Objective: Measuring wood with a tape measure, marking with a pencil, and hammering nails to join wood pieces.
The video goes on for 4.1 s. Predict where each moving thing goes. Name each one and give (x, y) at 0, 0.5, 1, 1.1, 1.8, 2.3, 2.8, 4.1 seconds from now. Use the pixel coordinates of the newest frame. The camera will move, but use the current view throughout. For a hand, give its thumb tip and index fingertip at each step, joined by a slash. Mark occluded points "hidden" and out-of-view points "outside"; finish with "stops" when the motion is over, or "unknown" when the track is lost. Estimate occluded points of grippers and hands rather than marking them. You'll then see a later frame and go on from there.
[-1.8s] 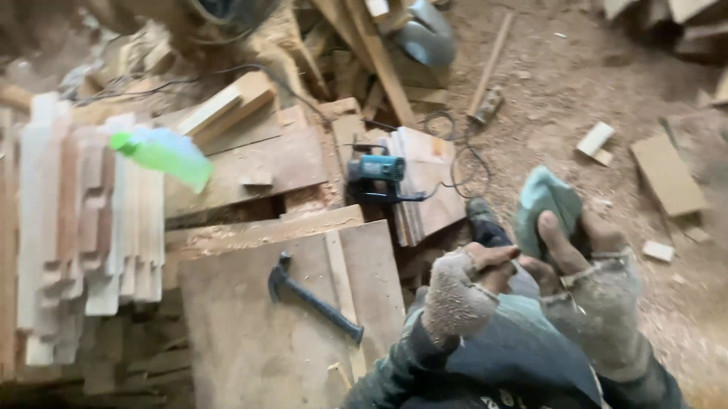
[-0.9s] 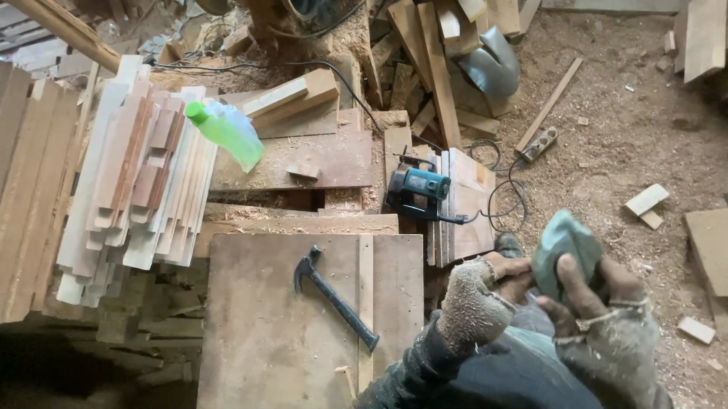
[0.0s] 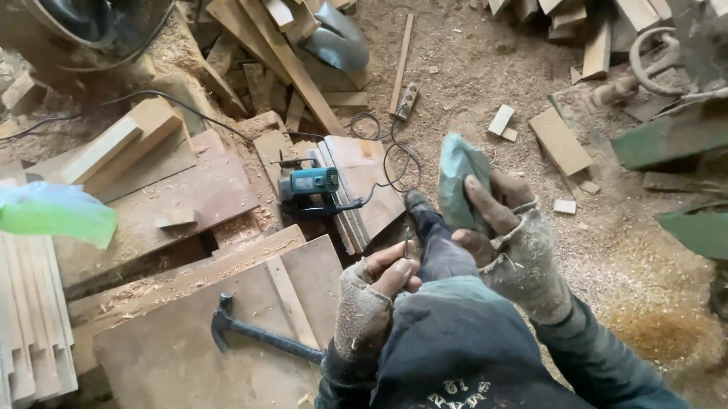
gray-green sharpening stone: (462, 182) (445, 224) (441, 219) (438, 219) (486, 194) (462, 234) (463, 187) (510, 231)
small metal nail: (406, 249) (407, 241) (415, 245) (416, 246) (428, 251) (434, 254) (440, 257) hidden
left hand: (408, 262)/(410, 243) (406, 262)/(407, 240) (423, 270)/(427, 252) (417, 266)/(421, 250) (428, 270)/(428, 246) (442, 273)/(445, 254) (440, 273)/(439, 254) (444, 278)/(443, 256)
right hand: (457, 235)/(471, 184) (448, 277)/(449, 237) (437, 274)/(441, 234) (434, 269)/(438, 230) (476, 247)/(492, 199) (458, 285)/(462, 243) (455, 232)/(470, 193) (501, 278)/(519, 232)

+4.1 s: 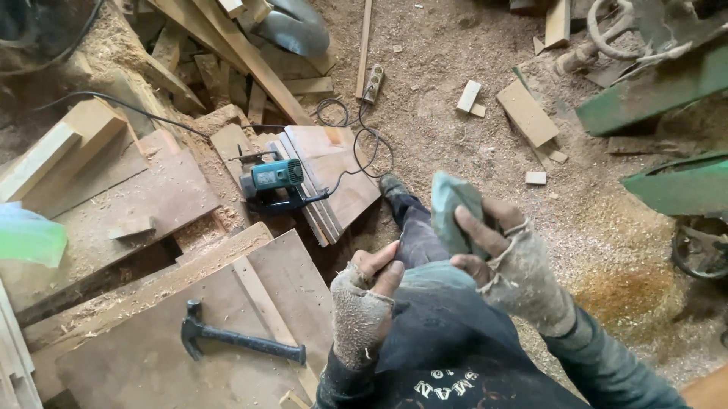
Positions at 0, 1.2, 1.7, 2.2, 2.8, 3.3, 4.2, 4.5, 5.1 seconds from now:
gray-green sharpening stone: (455, 210) (423, 237) (456, 236) (431, 250) (453, 175) (458, 220) (415, 186) (302, 206) (179, 218)
small metal nail: hidden (397, 258) (403, 254) (405, 256) (407, 258) (403, 252) (288, 293) (288, 370) hidden
left hand: (398, 264)/(396, 242) (396, 269)/(401, 248) (406, 270)/(406, 248) (415, 278)/(416, 257) (406, 273)/(409, 249) (401, 269)/(401, 252) (296, 305)/(300, 292) (290, 374)/(292, 364) (478, 386)/(490, 383)
right hand: (451, 259)/(461, 211) (433, 280)/(430, 238) (462, 282)/(464, 242) (437, 299)/(433, 256) (444, 225)/(458, 178) (455, 273)/(463, 226) (428, 171)/(403, 172) (306, 215)/(299, 192) (190, 218)/(159, 213)

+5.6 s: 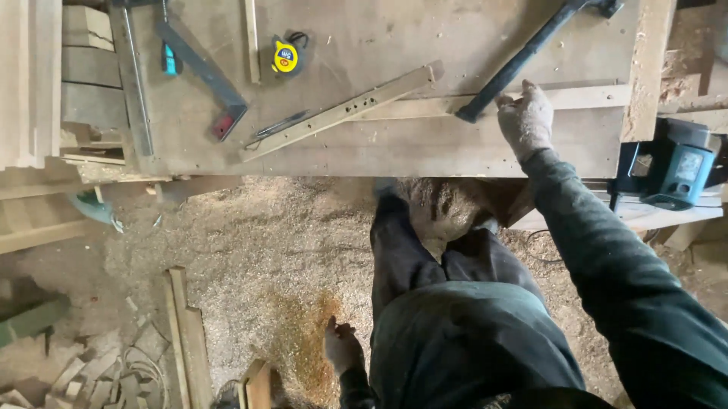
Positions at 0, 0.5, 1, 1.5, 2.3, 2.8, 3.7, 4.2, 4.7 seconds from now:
small metal nail: hidden hidden hidden hidden (347, 110) (357, 108) (362, 108) stops
black claw hammer: (532, 48) (534, 60) (480, 165) (425, 72) (481, 224) (447, 277) (458, 291) (454, 280) (435, 211)
wood strip with drilled holes: (341, 112) (341, 112) (341, 112) (335, 123) (337, 127) (333, 129) stops
left hand: (341, 326)/(334, 317) (296, 191)/(300, 188) (355, 166)/(360, 168) (355, 230)/(356, 226) (337, 110)/(341, 107) (350, 105)/(353, 102) (356, 106)/(358, 101) stops
right hand: (502, 94)/(526, 82) (513, 86)/(527, 80) (465, 169)/(469, 155) (429, 80)/(431, 82) (470, 232)/(481, 208) (451, 298)/(453, 283) (463, 315)/(467, 297) (458, 304)/(463, 287) (433, 233)/(429, 199)

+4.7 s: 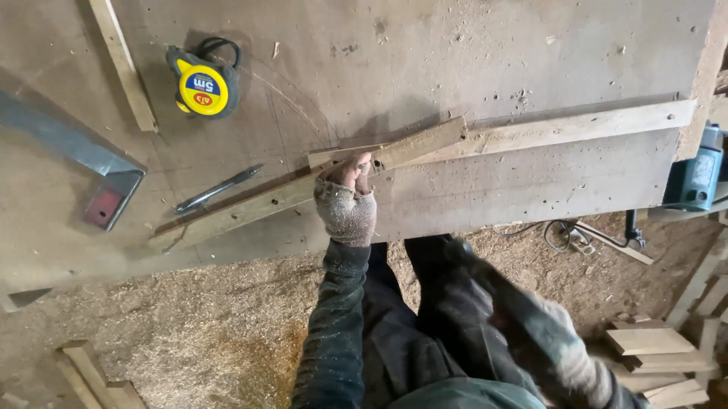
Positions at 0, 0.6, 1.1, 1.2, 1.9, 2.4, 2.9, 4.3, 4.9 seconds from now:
black claw hammer: (512, 307) (427, 193) (471, 182) (481, 184) (463, 208) (478, 196) (466, 189) (435, 164) (416, 182)
wood strip with drilled holes: (313, 186) (309, 184) (306, 184) (306, 188) (297, 186) (304, 185) (298, 187) (293, 181) (298, 187)
left hand: (363, 161)/(368, 156) (363, 177)/(349, 176) (373, 158)/(371, 150) (375, 165)/(370, 152) (362, 177)/(346, 158) (361, 175)/(347, 159) (342, 179)/(341, 163) (365, 180)/(346, 162) (362, 178)/(343, 161)
right hand: (495, 319)/(485, 278) (461, 235)/(425, 204) (477, 213)/(451, 178) (488, 218)/(470, 176) (482, 228)/(449, 215) (504, 239)/(464, 217) (479, 225)/(462, 203) (464, 215)/(432, 187) (448, 214)/(420, 194)

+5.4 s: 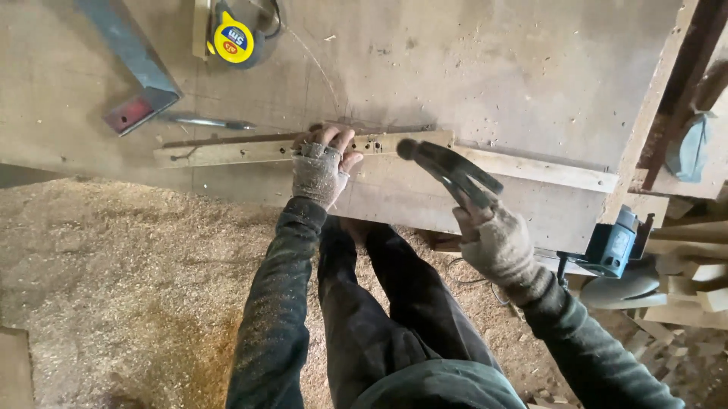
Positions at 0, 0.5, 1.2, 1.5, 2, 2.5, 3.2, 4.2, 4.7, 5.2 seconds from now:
black claw hammer: (461, 187) (507, 262) (432, 174) (433, 179) (434, 191) (445, 204) (503, 197) (140, 15) outside outside
wood strip with drilled holes: (305, 149) (313, 152) (301, 158) (296, 159) (301, 182) (303, 181) (312, 174) (227, 141) stops
metal try square with red handle: (134, 57) (134, 57) (134, 57) (134, 57) (134, 57) (134, 57) (134, 57) outside outside outside
yellow tape measure: (234, 42) (234, 42) (234, 42) (234, 42) (234, 42) (234, 42) (234, 42) (234, 42) (234, 42) outside
left hand: (363, 158)/(353, 134) (353, 165)/(344, 141) (356, 170)/(349, 144) (355, 173)/(348, 147) (351, 204)/(320, 191) (346, 195)/(351, 199) (354, 174)/(364, 189) (122, 37)/(84, 19) (4, 60)/outside (155, 107)/(156, 98)
right hand: (449, 212)/(453, 199) (502, 283)/(507, 269) (440, 219)/(428, 185) (435, 204)/(432, 179) (426, 211)/(433, 193) (436, 209)/(433, 196) (487, 214)/(500, 195) (152, 39)/(162, 16) outside (156, 27)/outside

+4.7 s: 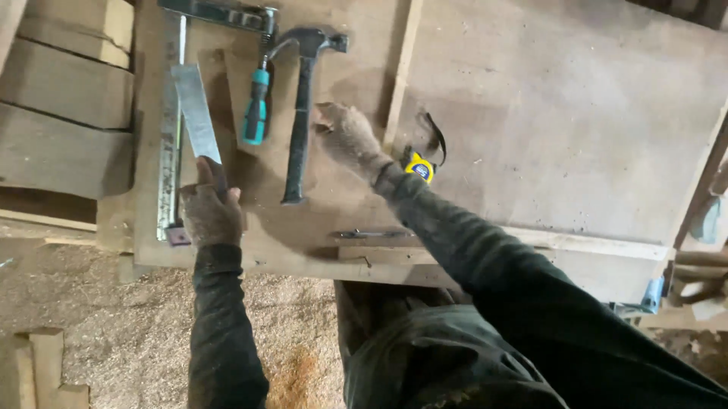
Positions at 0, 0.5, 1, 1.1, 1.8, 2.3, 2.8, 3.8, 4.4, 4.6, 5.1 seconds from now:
wood strip with drilled holes: (404, 256) (404, 256) (404, 256) (451, 249) (441, 254) (471, 269) (475, 267) (448, 278) (456, 280) (463, 245) (393, 123)
metal try square with red handle: (205, 148) (221, 155) stops
yellow tape measure: (419, 170) (377, 162) (279, 114) stops
dark marking pen: (373, 234) (373, 234) (349, 217) (323, 206) (321, 232) (336, 231) (315, 216) (347, 232) (344, 230) (356, 236) hidden
left hand: (227, 189)/(198, 162) (347, 219)/(347, 212) (333, 228)/(339, 219) (323, 231)/(329, 226) (337, 256)/(323, 246) (358, 256)/(343, 248) (334, 229)/(320, 230) (387, 242)/(352, 256) (377, 249)/(361, 252) (378, 239)/(381, 254) (330, 253)/(348, 256)
right hand: (315, 128)/(320, 104) (376, 171)/(367, 130) (373, 226)/(371, 206) (416, 253)/(414, 231) (388, 249)/(388, 245) (387, 283)/(396, 253) (367, 275)/(388, 254) (352, 257)/(355, 249) (359, 259)/(360, 249) (359, 258)/(362, 249) (353, 241)/(354, 241)

